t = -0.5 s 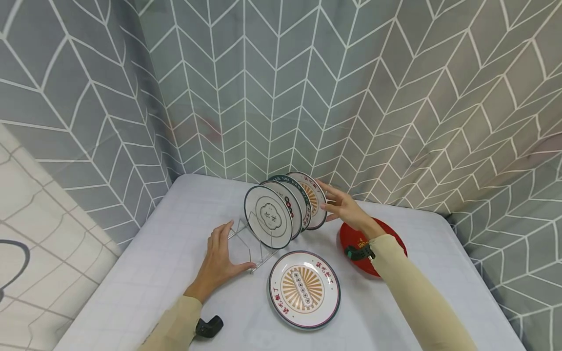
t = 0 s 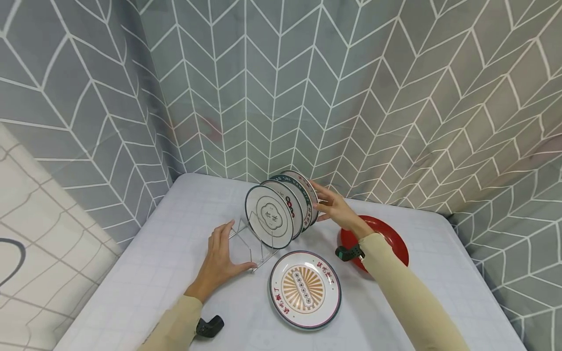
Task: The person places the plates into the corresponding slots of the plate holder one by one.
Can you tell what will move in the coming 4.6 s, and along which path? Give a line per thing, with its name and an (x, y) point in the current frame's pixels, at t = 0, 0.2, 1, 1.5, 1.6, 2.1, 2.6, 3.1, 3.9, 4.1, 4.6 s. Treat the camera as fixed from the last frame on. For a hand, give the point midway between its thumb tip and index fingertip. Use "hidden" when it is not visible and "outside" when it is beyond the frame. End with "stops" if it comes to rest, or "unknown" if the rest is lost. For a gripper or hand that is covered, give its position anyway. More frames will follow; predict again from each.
white plate with orange sunburst: (305, 290) (305, 290) (305, 290) (305, 290) (305, 290) (305, 290) (305, 290) (305, 290) (306, 295) (307, 296) (313, 281)
right hand: (309, 194) (309, 193) (313, 192) (331, 202) (333, 214) (330, 266) (325, 271) (325, 272) (328, 272) (329, 274) (338, 265)

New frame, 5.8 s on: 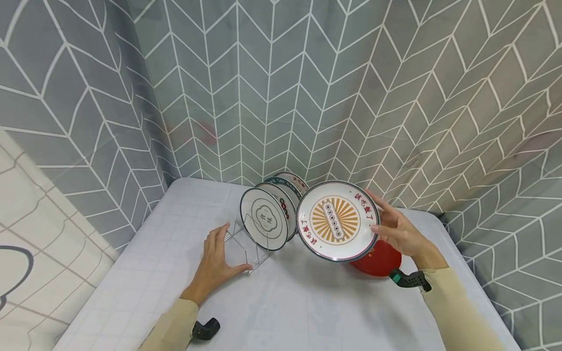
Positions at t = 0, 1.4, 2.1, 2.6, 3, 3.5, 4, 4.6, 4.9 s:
white plate with orange sunburst: (337, 221) (317, 190) (303, 196) stops
right hand: (369, 209) (330, 179) (313, 187) (309, 186) (309, 187) (311, 185) (321, 181) (366, 211) (391, 232)

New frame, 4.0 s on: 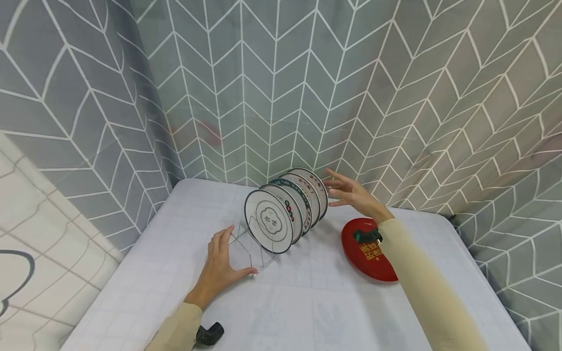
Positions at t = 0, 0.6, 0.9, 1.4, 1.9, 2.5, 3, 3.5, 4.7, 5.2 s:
red plate with gold characters: (373, 251) (373, 251) (373, 251) (373, 251) (378, 250) (373, 251) (379, 242) (375, 230) (343, 181) (332, 182)
right hand: (327, 183) (374, 214) (400, 235) (405, 248) (404, 258) (404, 242) (410, 235) (406, 224) (366, 168) (346, 171)

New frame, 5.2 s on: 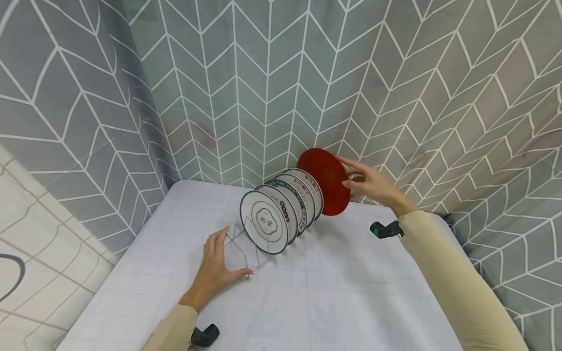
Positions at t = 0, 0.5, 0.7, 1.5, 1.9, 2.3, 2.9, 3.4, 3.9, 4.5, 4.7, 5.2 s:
red plate with gold characters: (324, 181) (315, 192) (315, 192) (314, 192) (310, 190) stops
left hand: (238, 253) (237, 252) (238, 252) (238, 252) (237, 252) (237, 252) (237, 250) (233, 229) (238, 231) stops
right hand: (339, 171) (324, 181) (325, 181) (325, 182) (322, 182) (318, 182) (330, 191) (318, 226) (264, 248) (252, 243) stops

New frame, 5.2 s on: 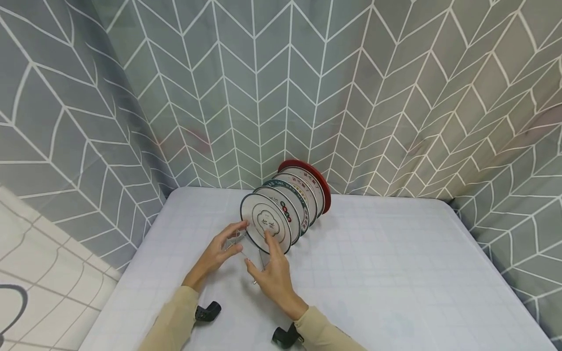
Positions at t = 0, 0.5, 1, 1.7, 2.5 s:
red plate with gold characters: (306, 188) (305, 187) (302, 186) (299, 186) (295, 187)
wire plate rack: (268, 241) (269, 241) (273, 242) (287, 248) (290, 250)
left hand: (241, 236) (242, 237) (248, 243) (273, 260) (282, 268)
right hand: (253, 247) (255, 249) (261, 252) (288, 265) (298, 269)

